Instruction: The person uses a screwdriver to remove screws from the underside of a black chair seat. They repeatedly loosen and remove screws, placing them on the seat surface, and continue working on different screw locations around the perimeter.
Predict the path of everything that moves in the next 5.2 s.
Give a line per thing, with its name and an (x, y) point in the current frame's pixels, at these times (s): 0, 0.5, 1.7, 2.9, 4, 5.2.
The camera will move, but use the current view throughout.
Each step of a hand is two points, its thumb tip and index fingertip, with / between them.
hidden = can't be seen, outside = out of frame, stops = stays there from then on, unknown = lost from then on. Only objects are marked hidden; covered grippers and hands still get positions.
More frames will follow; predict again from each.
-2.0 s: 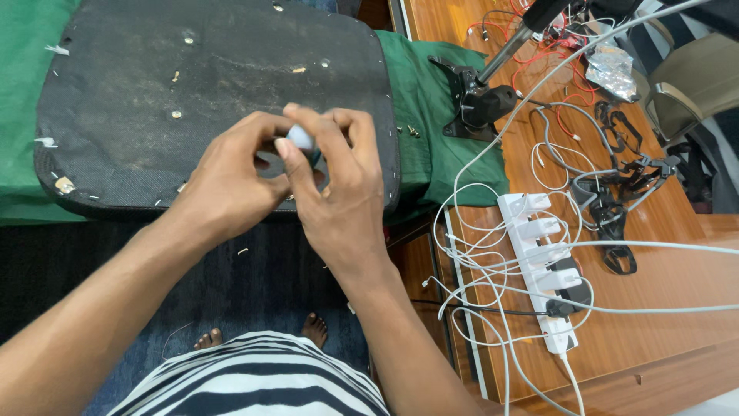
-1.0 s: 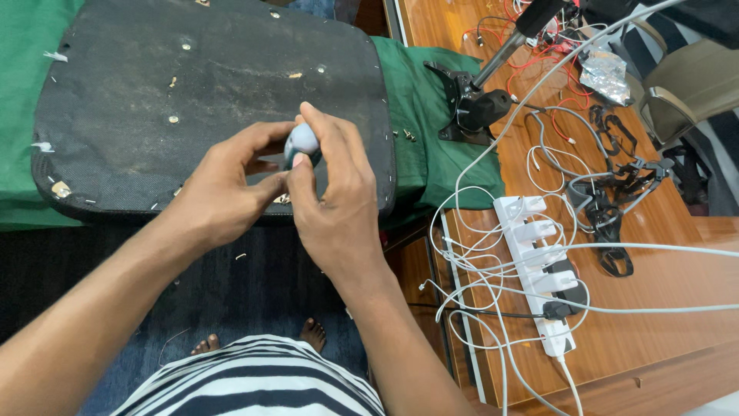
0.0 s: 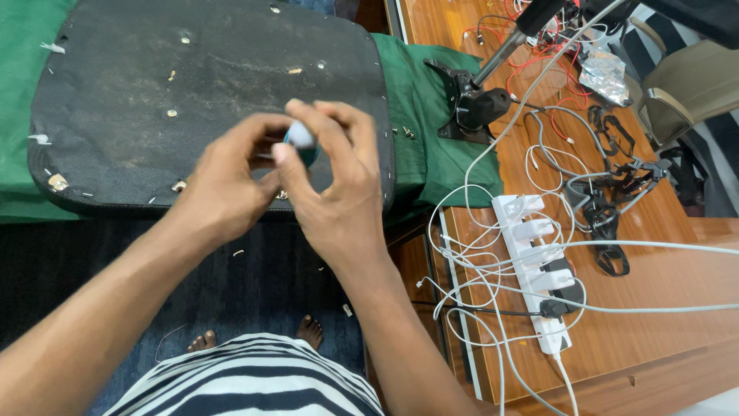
teal-handled screwdriver: (300, 144) (355, 156) (384, 202) stops
small metal screw: (282, 194) hidden (284, 180) (283, 183) (281, 181) (281, 175)
left hand: (299, 173)/(294, 128) (300, 192)/(306, 155) (297, 192)/(281, 184) (301, 193)/(276, 188) (297, 188)/(278, 186) (301, 182)/(271, 185)
right hand: (288, 154)/(295, 112) (384, 130)/(410, 85) (354, 160)/(346, 149) stops

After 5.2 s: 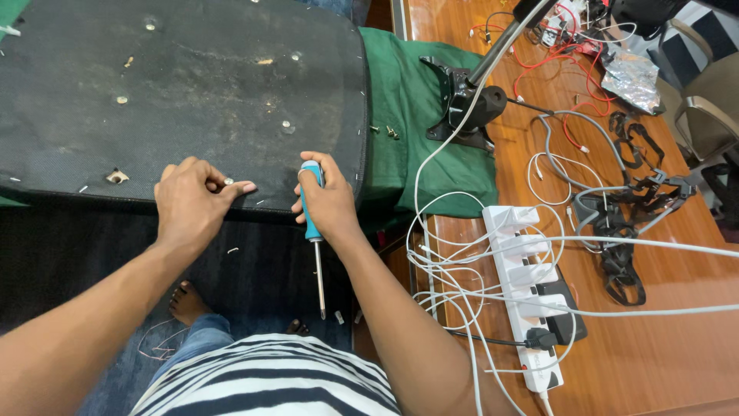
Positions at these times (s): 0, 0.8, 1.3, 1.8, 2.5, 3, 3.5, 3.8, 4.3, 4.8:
teal-handled screwdriver: (313, 224) (312, 223) (313, 228) (327, 174) (245, 113) (245, 113) (245, 113) (245, 113) (198, 128) hidden
small metal screw: (229, 181) (227, 184) (226, 181) (198, 152) (291, 153) (368, 136) (386, 128) (385, 132) (393, 136) (393, 136)
left hand: (251, 189)/(218, 192) (253, 194)/(228, 183) (255, 186)/(217, 192) (214, 151)/(210, 162) (302, 152)/(294, 148) (361, 147)/(360, 141) (368, 144)/(363, 127) (361, 127)/(359, 119) (216, 133)/(194, 84) (76, 140)/(27, 117)
right hand: (302, 173)/(301, 156) (301, 174)/(301, 157) (301, 174)/(302, 156) (311, 139)/(333, 117) (299, 147)/(299, 144) (374, 145)/(373, 147) (393, 134)/(392, 137) (389, 137)/(385, 139) (327, 128)/(321, 127) (340, 156)/(369, 148)

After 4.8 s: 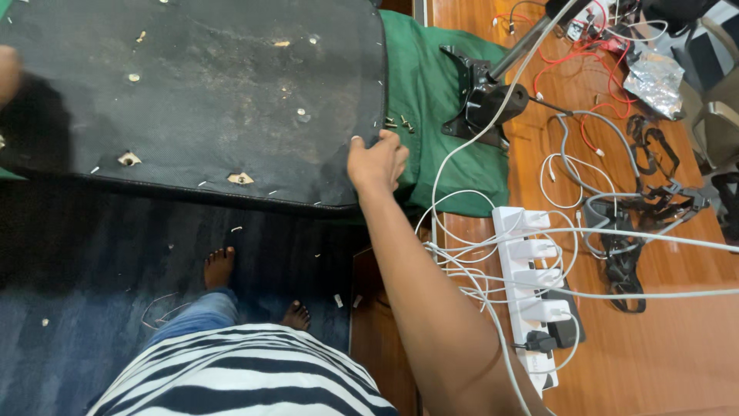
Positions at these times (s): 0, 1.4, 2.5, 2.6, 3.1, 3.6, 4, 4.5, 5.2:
black chair seat: (194, 75) (232, 51) (252, 55) stops
small metal screw: (6, 141) (6, 141) (6, 141) (6, 141) (127, 145) (132, 145) (130, 143) (137, 146) (144, 146)
left hand: (78, 102)/(27, 73) (67, 80)/(43, 77) (138, 133)/(129, 102) (117, 135)/(111, 116) (153, 154)/(150, 140) (159, 150)/(154, 141) (157, 150)/(148, 144) (148, 148)/(147, 142) (150, 151)/(147, 143)
right hand: (355, 142)/(386, 135) (403, 88)/(425, 95) (145, 153)/(132, 64) (143, 125)/(144, 34) (109, 85)/(103, 6) (92, 78)/outside (78, 83)/(63, 6) (64, 70)/outside (69, 84)/outside

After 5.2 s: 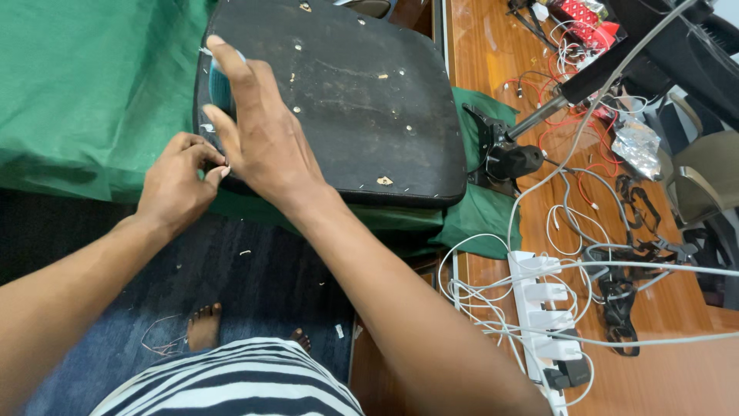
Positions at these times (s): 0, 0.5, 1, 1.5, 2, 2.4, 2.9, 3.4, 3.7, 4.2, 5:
teal-handled screwdriver: (221, 98) (212, 101) (233, 104) (243, 98) (218, 108) (198, 117) (220, 131) (215, 127) (209, 143) hidden hidden
small metal screw: (227, 168) (224, 165) (227, 168) (224, 166) (208, 168) (212, 170) (216, 169) (220, 168) (215, 168) hidden hidden
left hand: (224, 172)/(220, 164) (223, 180)/(219, 159) (225, 186)/(222, 164) (236, 178)/(218, 154) (183, 137)/(181, 130) (187, 196)/(178, 178) (236, 152)/(205, 107) (212, 182)/(188, 137) (197, 212)/(176, 178) (259, 142)/(238, 117) (230, 181)/(201, 148)
right hand: (209, 113)/(215, 36) (209, 119)/(217, 39) (220, 116)/(236, 38) (226, 107)/(254, 31) (181, 124)/(169, 72) (222, 97)/(188, 82) (191, 95)/(227, 85) (242, 116)/(197, 112) (230, 115)/(232, 104) (204, 93)/(243, 100) (179, 120)/(198, 110)

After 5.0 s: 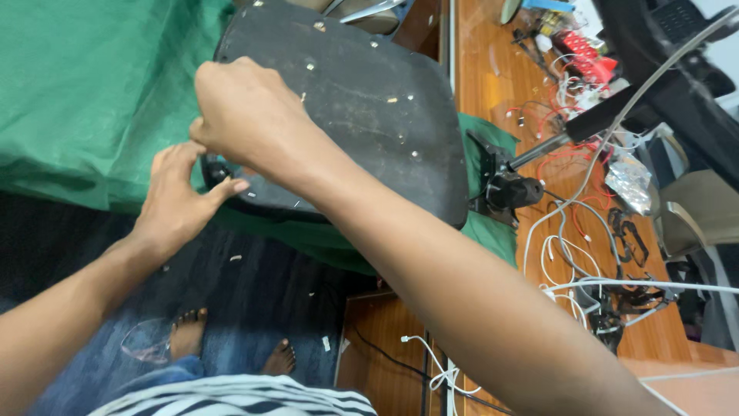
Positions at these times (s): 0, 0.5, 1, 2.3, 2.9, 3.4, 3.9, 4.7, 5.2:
teal-handled screwdriver: hidden (223, 137) hidden hidden (239, 144) (225, 158) stops
left hand: (244, 185)/(218, 151) (236, 159)/(224, 140) (208, 216)/(206, 171) (237, 201)/(212, 154) (225, 186)/(207, 148) (209, 196)/(197, 161) (249, 175)/(233, 154) (248, 172)/(236, 152) (232, 179)/(219, 150)
right hand: (207, 125)/(225, 117) (233, 152)/(198, 123) (237, 141)/(249, 134) (212, 129)/(225, 120) (265, 142)/(223, 128) (222, 131)/(251, 125) (244, 160)/(214, 141) (220, 126)/(252, 137) (253, 153)/(219, 146)

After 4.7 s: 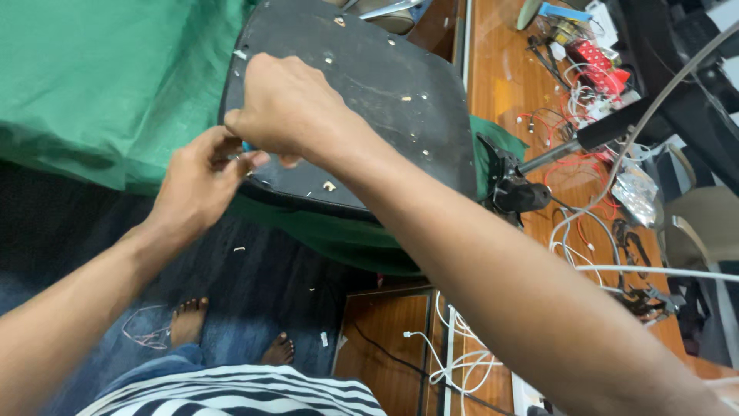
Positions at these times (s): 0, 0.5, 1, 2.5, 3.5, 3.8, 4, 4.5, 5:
teal-handled screwdriver: (247, 146) (242, 150) hidden (238, 97) (261, 121) (257, 129) (258, 137) (247, 130) (235, 123)
left hand: (258, 165)/(246, 145) (241, 171)/(229, 142) (233, 184)/(228, 148) (235, 156)/(236, 152) (241, 171)/(222, 134) (244, 177)/(226, 144) (244, 179)/(225, 146) (254, 157)/(239, 150) (242, 157)/(239, 150)
right hand: (237, 118)/(266, 130) (266, 146)/(232, 138) (224, 155)/(230, 139) (249, 87)/(213, 34) (278, 126)/(255, 117) (284, 128)/(263, 117) (270, 121)/(276, 122) (242, 100)/(255, 108) (254, 125)/(233, 112)

